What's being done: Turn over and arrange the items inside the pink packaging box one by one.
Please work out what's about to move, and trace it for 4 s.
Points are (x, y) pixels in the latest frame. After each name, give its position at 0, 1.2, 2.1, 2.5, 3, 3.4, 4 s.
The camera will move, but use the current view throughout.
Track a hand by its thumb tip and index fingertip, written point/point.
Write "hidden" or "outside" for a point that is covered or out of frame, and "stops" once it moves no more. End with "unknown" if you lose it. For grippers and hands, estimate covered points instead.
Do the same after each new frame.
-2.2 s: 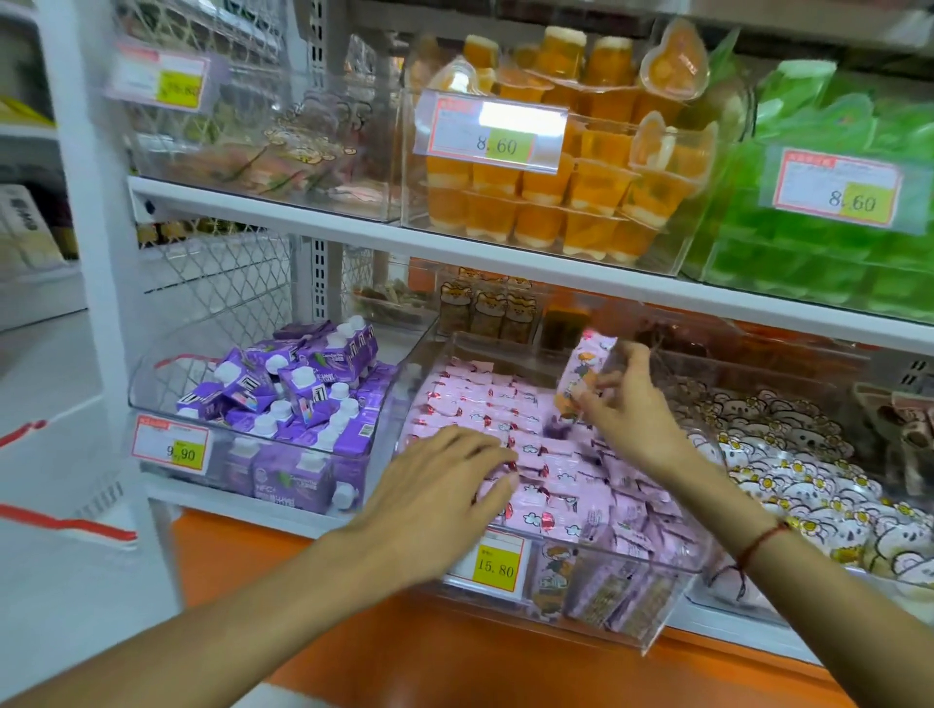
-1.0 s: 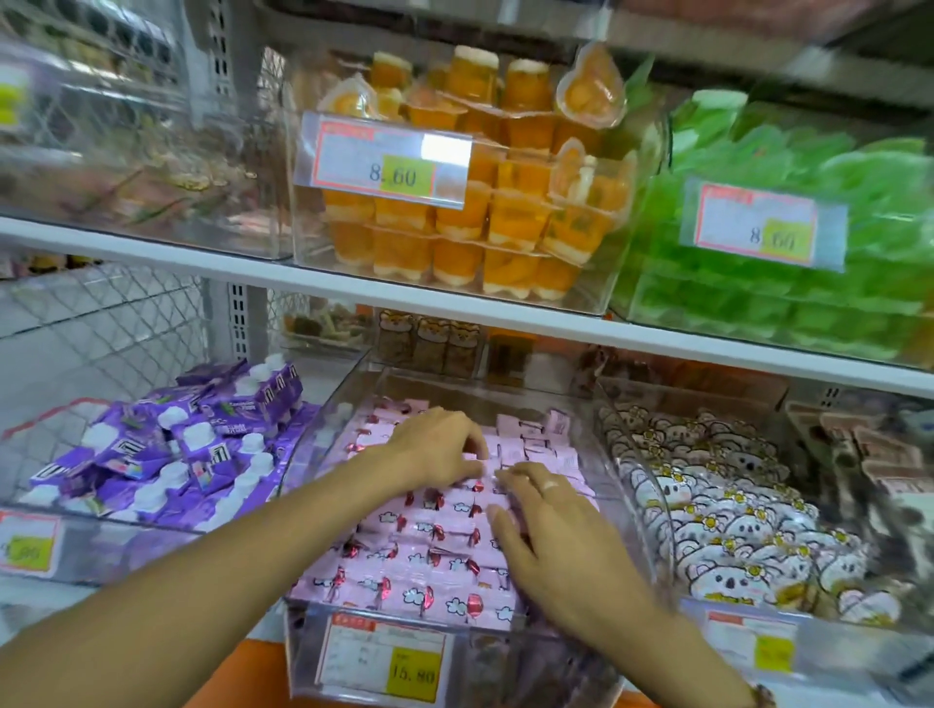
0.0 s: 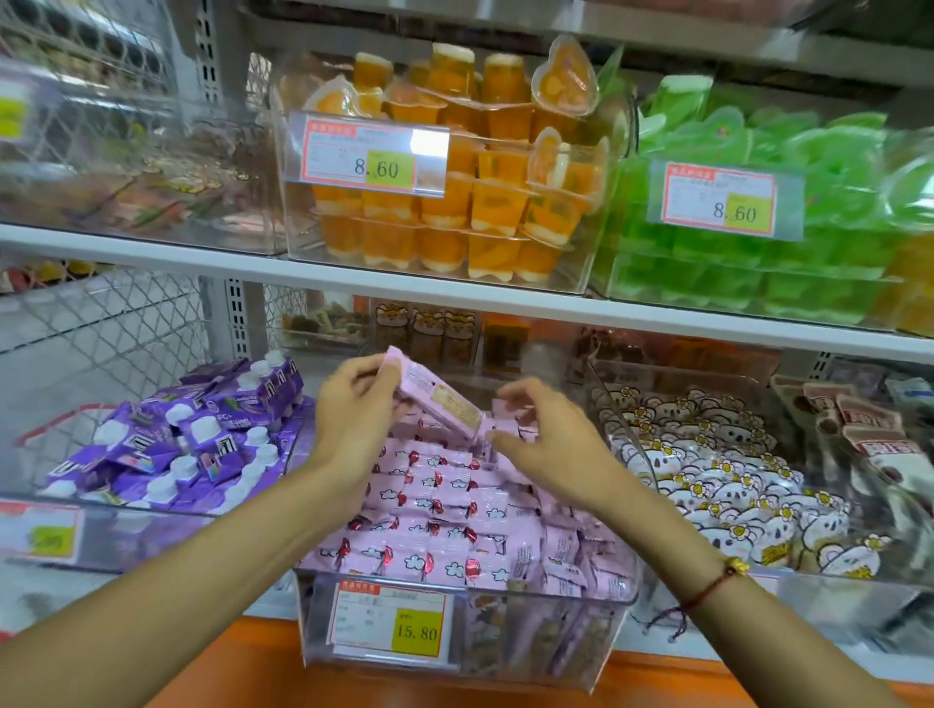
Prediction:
pink wrapped snack bar: (436, 396) (533, 388) (465, 455) hidden hidden hidden hidden
pink wrapped snack bar: hidden hidden hidden hidden (482, 421) (440, 383) (474, 416)
left hand: (392, 360)/(398, 360) (463, 448)/(457, 413) (463, 478)/(466, 447) (466, 408)/(481, 399) (490, 400)/(483, 403) (400, 348)/(401, 348) (433, 371)/(428, 358)
right hand: (483, 428)/(490, 392) (534, 383)/(564, 368) (473, 444)/(480, 463) (461, 486)/(469, 453) (455, 488)/(469, 461) (465, 475)/(476, 459) (485, 416)/(469, 437)

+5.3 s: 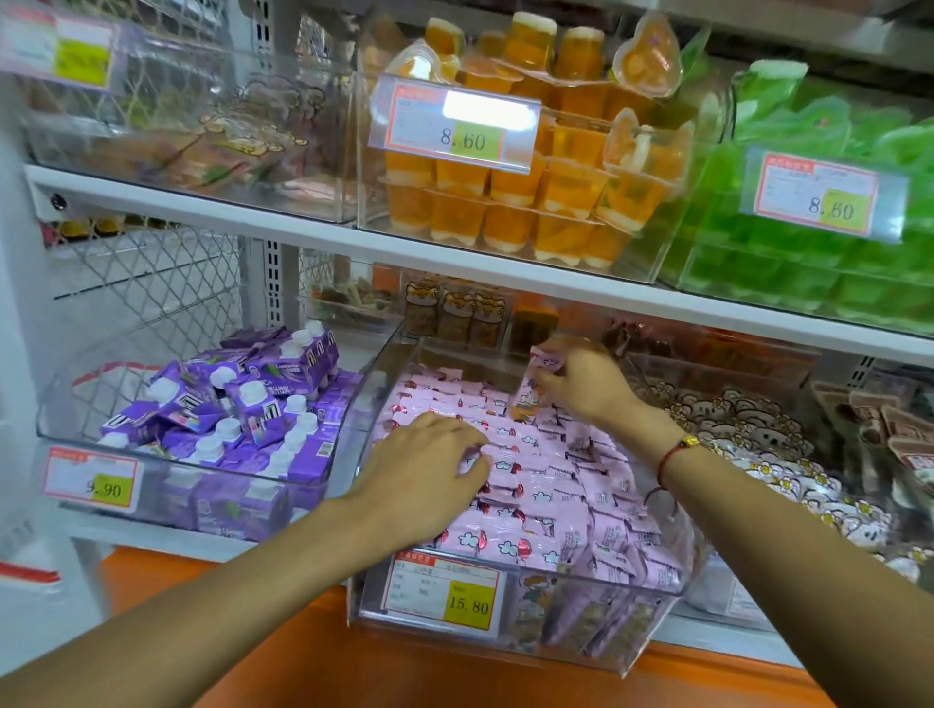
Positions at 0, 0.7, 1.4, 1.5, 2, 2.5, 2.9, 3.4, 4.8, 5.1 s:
pink wrapped snack bar: hidden hidden (516, 371) (510, 356) (497, 392) (540, 397) (555, 387) (546, 368) hidden hidden
left hand: (492, 444)/(494, 424) (494, 387)/(506, 373) (510, 330)/(511, 337) (488, 315)/(491, 319) (441, 368)/(449, 363) (509, 373)/(504, 359) (507, 391)/(499, 382) (499, 450)/(496, 421) (517, 384)/(517, 385) (523, 363)/(516, 368)
right hand: (531, 365)/(535, 350) (515, 439)/(513, 412) (513, 438)/(510, 416) (512, 438)/(511, 416) (506, 416)/(524, 354) (595, 356)/(549, 383) (569, 377)/(565, 370) (548, 359)/(563, 333) (525, 429)/(514, 399) (525, 429)/(513, 402)

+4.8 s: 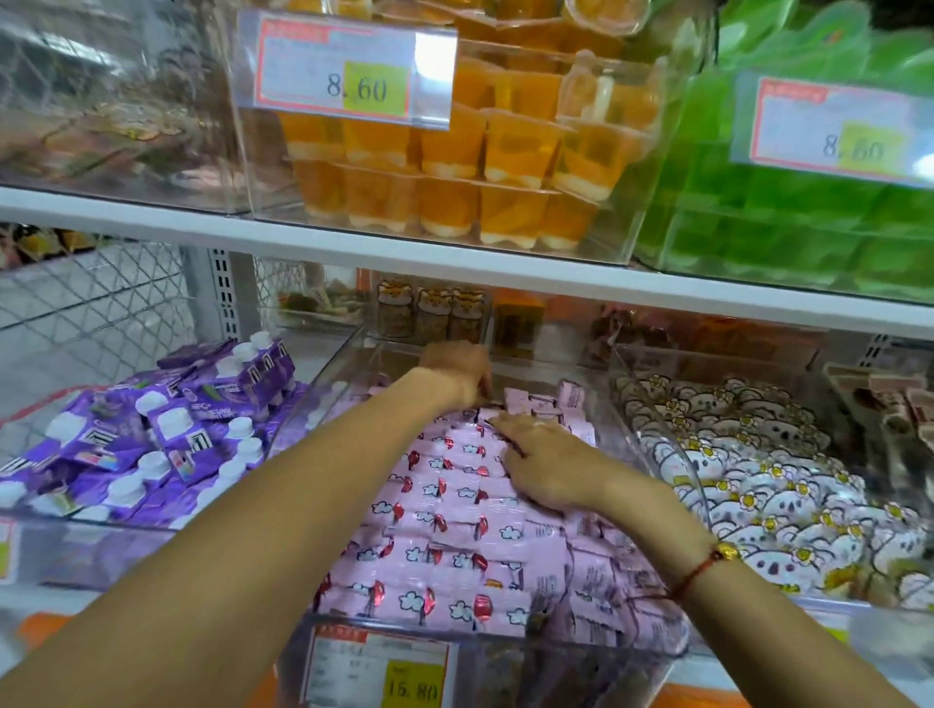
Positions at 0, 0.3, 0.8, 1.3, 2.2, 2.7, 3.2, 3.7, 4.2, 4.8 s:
pink wrapped snack bar: hidden (492, 389) (441, 380) (485, 418) (548, 357) hidden hidden hidden hidden hidden
pink wrapped snack bar: hidden hidden hidden hidden hidden hidden hidden hidden (569, 691) (554, 662)
left hand: (492, 389)/(493, 389) (496, 364)/(489, 371) (379, 359)/(399, 359) (471, 398)/(469, 372) (491, 384)/(505, 391) (449, 383)/(459, 384) (495, 402)/(488, 415) (532, 503)/(535, 467) (518, 595)/(529, 519) (511, 594)/(529, 527)
right hand: (499, 443)/(487, 407) (498, 443)/(486, 410) (532, 392)/(524, 358) (503, 385)/(504, 413) (552, 350)/(552, 353) (489, 386)/(485, 381) (513, 496)/(503, 470) (520, 568)/(514, 515) (558, 583)/(559, 547) (540, 547)/(537, 551)

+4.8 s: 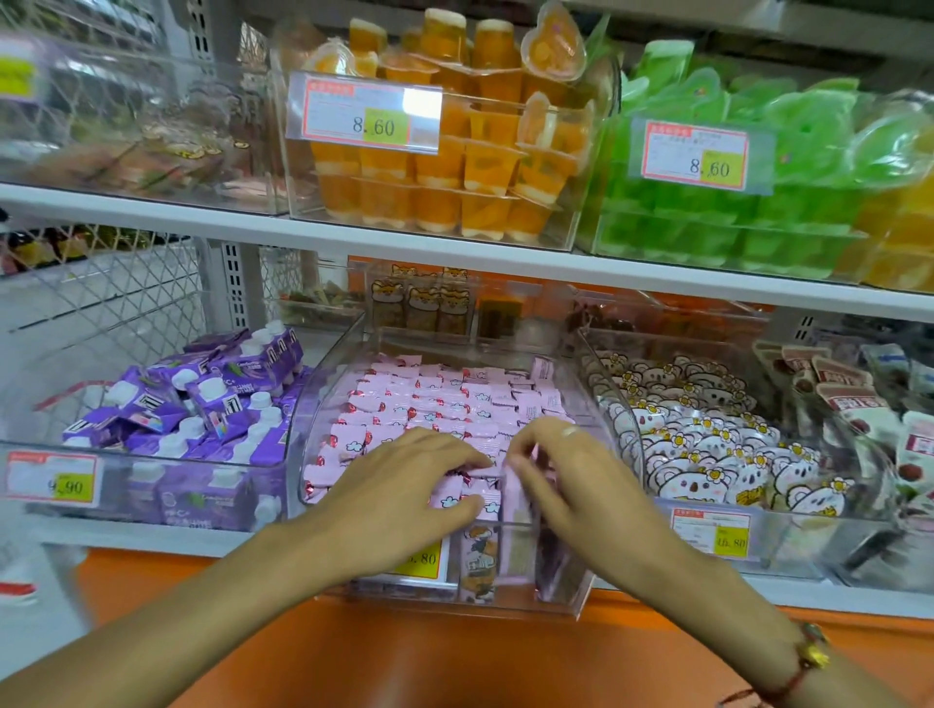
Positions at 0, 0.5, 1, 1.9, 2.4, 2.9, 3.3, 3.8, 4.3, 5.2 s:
pink wrapped snack bar: (517, 526) (521, 412) (509, 402) (550, 431) (525, 512) (508, 552) stops
pink wrapped snack bar: hidden hidden hidden hidden hidden hidden hidden (520, 481) (560, 402) (533, 394)
left hand: (488, 491)/(501, 448) (507, 447)/(520, 394) (483, 359)/(499, 375) (516, 453)/(497, 399) (505, 481)/(502, 477) (503, 484)/(501, 477) (500, 474)/(506, 435) (517, 485)/(502, 443) (516, 466)/(501, 429) (498, 402)/(493, 376)
right hand: (507, 452)/(506, 457) (582, 390)/(556, 396) (554, 375)/(523, 382) (516, 443)/(536, 383) (496, 492)/(538, 460) (506, 498)/(498, 501) (520, 496)/(499, 493) (496, 477)/(505, 461) (591, 356)/(592, 361) (560, 377)/(547, 382)

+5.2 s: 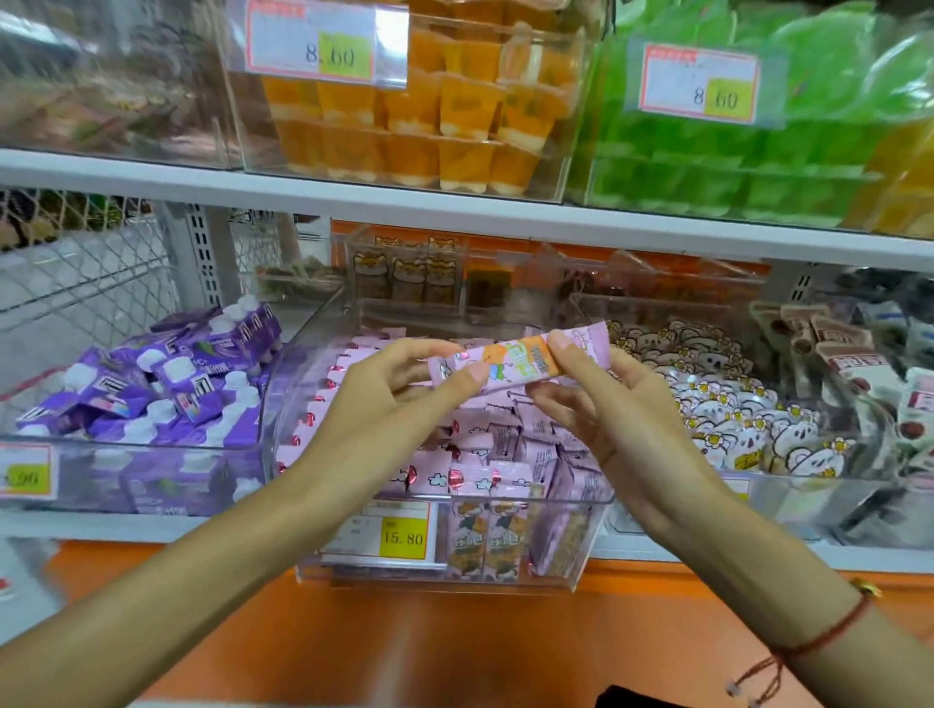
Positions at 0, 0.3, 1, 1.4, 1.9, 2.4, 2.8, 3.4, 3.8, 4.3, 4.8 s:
pink wrapped snack bar: (522, 361) (498, 373) (515, 419) (503, 449) hidden hidden hidden hidden hidden hidden hidden
pink wrapped snack bar: hidden hidden hidden hidden (506, 426) (516, 376) (516, 368) (493, 361) (548, 354) (529, 374) (501, 412)
left hand: (483, 370)/(479, 343) (495, 367)/(475, 329) (485, 455)/(473, 428) (486, 450)/(491, 428) (502, 443)/(506, 399) (514, 458)/(497, 417) (500, 411)/(496, 347) (444, 320)/(465, 343) (504, 439)/(503, 389) (498, 473)/(496, 424) (494, 472)/(494, 424)
right hand: (552, 341)/(538, 348) (500, 391)/(502, 315) (502, 436)/(501, 394) (505, 438)/(480, 431) (483, 423)/(493, 418) (538, 318)/(535, 323) (586, 334)/(563, 341) (481, 382)/(476, 335) (547, 336)/(585, 267) (516, 370)/(534, 325) (484, 419)/(485, 387)

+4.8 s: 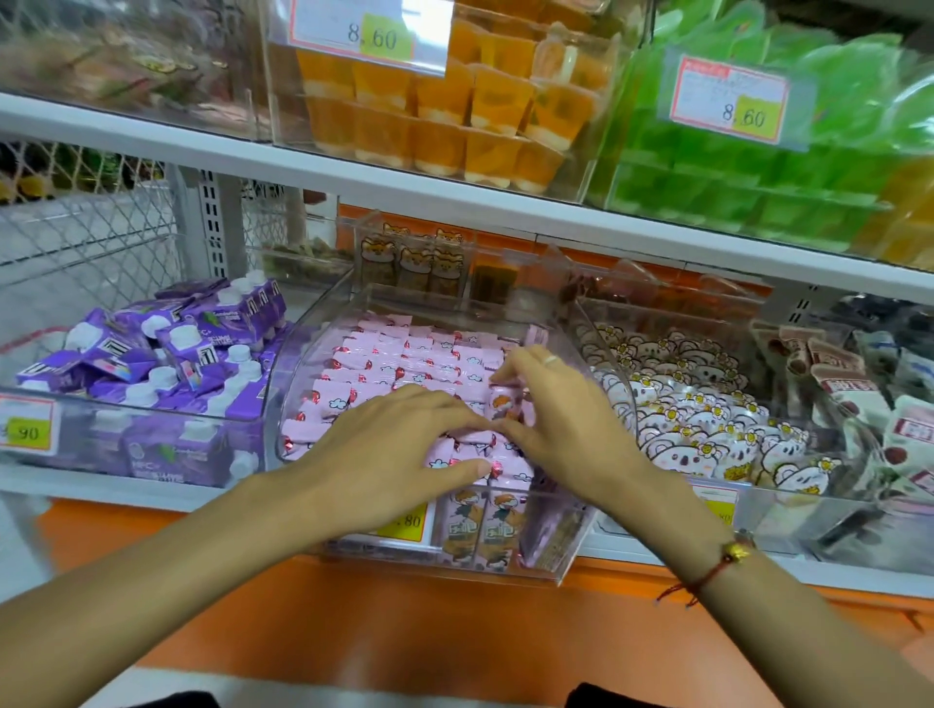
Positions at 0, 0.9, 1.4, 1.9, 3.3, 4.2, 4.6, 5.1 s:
pink wrapped snack bar: hidden hidden (507, 384) (547, 366) (546, 319) (488, 412) hidden hidden
left hand: (496, 461)/(498, 415) (498, 422)/(504, 396) (493, 425)/(504, 386) (529, 424)/(516, 301) (472, 409)/(490, 375) (471, 408)/(490, 378) (493, 406)/(502, 381) (488, 408)/(496, 376)
right hand: (487, 410)/(491, 379) (483, 395)/(492, 382) (511, 342)/(515, 355) (627, 317)/(601, 326) (538, 314)/(594, 258) (494, 389)/(485, 395) (504, 357)/(495, 352) (502, 345)/(503, 353)

